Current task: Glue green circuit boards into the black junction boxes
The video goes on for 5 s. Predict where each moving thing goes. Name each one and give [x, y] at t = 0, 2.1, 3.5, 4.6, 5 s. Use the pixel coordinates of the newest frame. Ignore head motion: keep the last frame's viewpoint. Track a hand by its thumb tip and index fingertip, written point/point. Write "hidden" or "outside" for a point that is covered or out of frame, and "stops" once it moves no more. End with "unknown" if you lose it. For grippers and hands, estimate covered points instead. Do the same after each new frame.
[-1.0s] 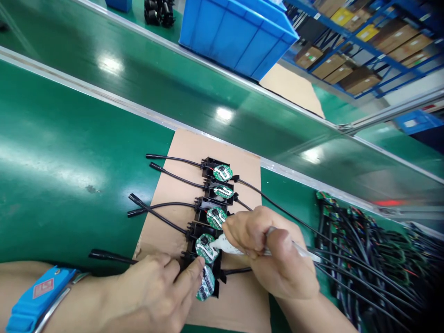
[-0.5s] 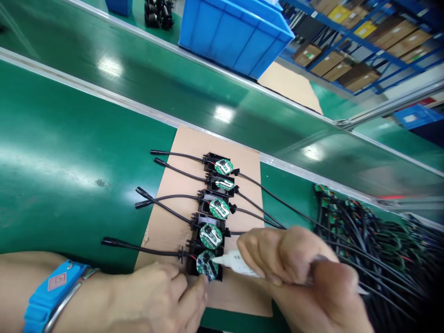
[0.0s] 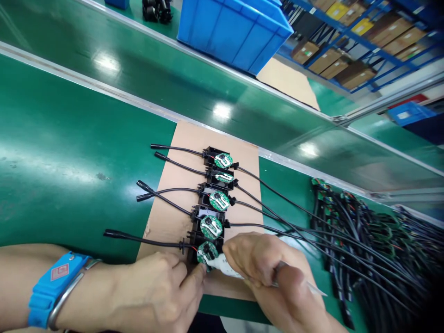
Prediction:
white glue tube: [253, 271] [296, 169] [291, 175] stops
green circuit board with cables in black junction box: [207, 254] [227, 271] [212, 250] [208, 247] [207, 247]
left hand: [189, 300]/[207, 283] [204, 240]/[210, 237] [195, 245]/[201, 237] [189, 243]/[190, 239] [191, 244]/[194, 245]
right hand: [301, 277]/[268, 287] [316, 155]/[301, 163] [222, 270]/[210, 256] [220, 273]/[208, 259] [205, 276]/[199, 270]

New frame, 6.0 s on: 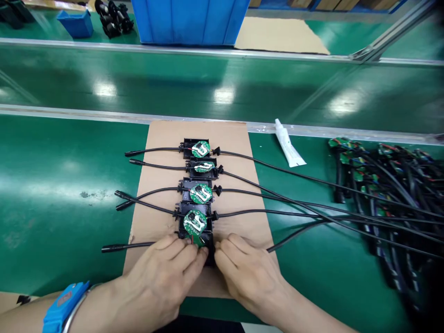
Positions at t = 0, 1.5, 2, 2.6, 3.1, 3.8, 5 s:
green circuit board with cables in black junction box: [195, 222] [197, 214] [195, 213] [196, 215] [196, 213] [200, 214] [201, 217]
left hand: [181, 277]/[208, 252] [169, 215]/[175, 216] [177, 215]/[177, 226] [170, 217]/[165, 227] [170, 239]/[185, 215] [189, 231]/[202, 227] [192, 232]/[209, 213]
right hand: [223, 255]/[221, 270] [230, 230]/[217, 237] [213, 230]/[199, 223] [211, 231]/[198, 221] [210, 228]/[204, 230] [223, 219]/[223, 229] [224, 214]/[211, 214]

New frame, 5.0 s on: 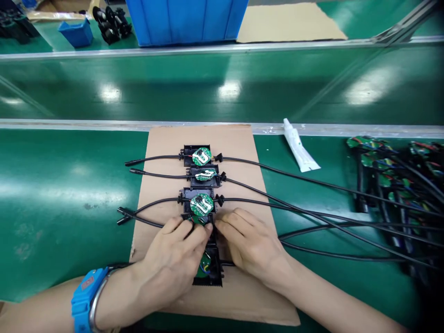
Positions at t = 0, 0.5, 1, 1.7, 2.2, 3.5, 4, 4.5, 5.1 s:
left hand: [193, 248]/[211, 227] [173, 230]/[178, 230] [172, 206]/[175, 202] [175, 197]/[181, 198] [180, 199]/[181, 206] [178, 209]/[194, 195] [191, 212]/[196, 217] [190, 216]/[210, 206] [194, 223]/[212, 211]
right hand: [227, 229]/[213, 228] [194, 254]/[187, 228] [229, 212]/[219, 204] [222, 212]/[221, 219] [210, 214]/[202, 203] [223, 219]/[214, 212] [224, 203]/[226, 216] [229, 208]/[225, 208] [227, 203]/[226, 215]

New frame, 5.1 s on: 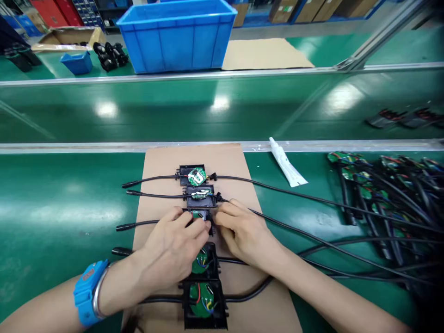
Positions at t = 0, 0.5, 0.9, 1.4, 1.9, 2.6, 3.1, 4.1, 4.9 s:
green circuit board with cables in black junction box: [201, 220] [197, 228] stops
left hand: [192, 246]/[209, 232] [172, 200]/[177, 202] [178, 199]/[186, 198] [178, 200]/[185, 199] [177, 201]/[182, 206] [182, 207]/[195, 199] [193, 214]/[200, 212] [193, 213]/[210, 200] [191, 210]/[210, 202]
right hand: [224, 223]/[223, 236] [237, 209]/[227, 202] [229, 207]/[213, 208] [216, 207]/[207, 203] [214, 207]/[205, 203] [212, 209]/[204, 208] [224, 213]/[231, 221] [222, 201]/[223, 207] [222, 199]/[221, 206]

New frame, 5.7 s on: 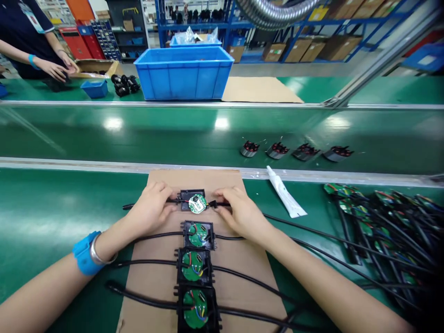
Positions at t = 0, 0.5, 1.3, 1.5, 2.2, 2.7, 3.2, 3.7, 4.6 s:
left hand: [172, 204]/[176, 201] [175, 200]/[174, 203] [177, 203]/[180, 203] [174, 204]/[178, 207] [172, 220]/[184, 203] [190, 215]/[195, 215] [185, 213]/[191, 216] [186, 217]/[198, 209] [176, 201]/[188, 197]
right hand: [223, 206]/[217, 198] [209, 198]/[214, 205] [204, 209]/[194, 204] [204, 211]/[193, 207] [202, 213]/[199, 214] [217, 216]/[210, 209] [211, 204]/[211, 211] [210, 207]/[208, 211] [211, 203]/[204, 202]

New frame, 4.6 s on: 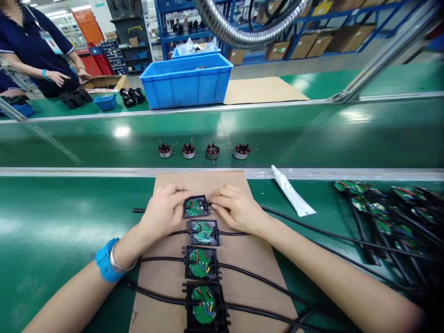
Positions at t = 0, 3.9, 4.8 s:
left hand: [181, 201]/[193, 197] outside outside

